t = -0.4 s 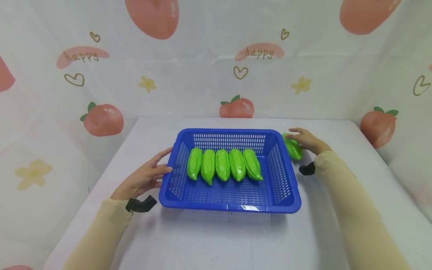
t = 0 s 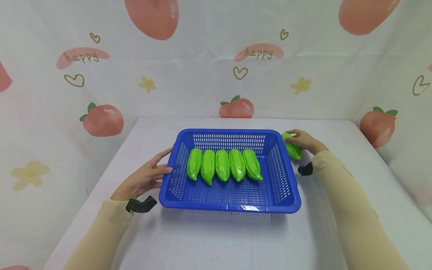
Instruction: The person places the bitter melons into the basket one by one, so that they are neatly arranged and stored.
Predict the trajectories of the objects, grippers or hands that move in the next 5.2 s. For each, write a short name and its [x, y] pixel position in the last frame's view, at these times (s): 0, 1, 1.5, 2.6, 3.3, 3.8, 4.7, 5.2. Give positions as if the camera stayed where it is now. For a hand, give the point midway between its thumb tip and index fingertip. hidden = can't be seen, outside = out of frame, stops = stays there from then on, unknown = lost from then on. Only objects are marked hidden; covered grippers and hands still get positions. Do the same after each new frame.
green bitter melon: [293, 147] [303, 119] [300, 113] [280, 136] [272, 151] [269, 157] [267, 161] [265, 162]
right hand: [286, 136] [305, 106] [306, 100] [285, 124] [276, 140] [271, 145] [265, 150] [264, 153]

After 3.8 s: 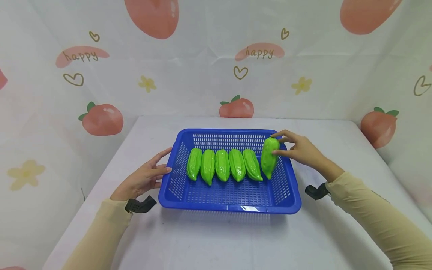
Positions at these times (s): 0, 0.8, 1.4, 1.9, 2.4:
right hand: [272, 145] [265, 150] [264, 153] [266, 157] [266, 158]

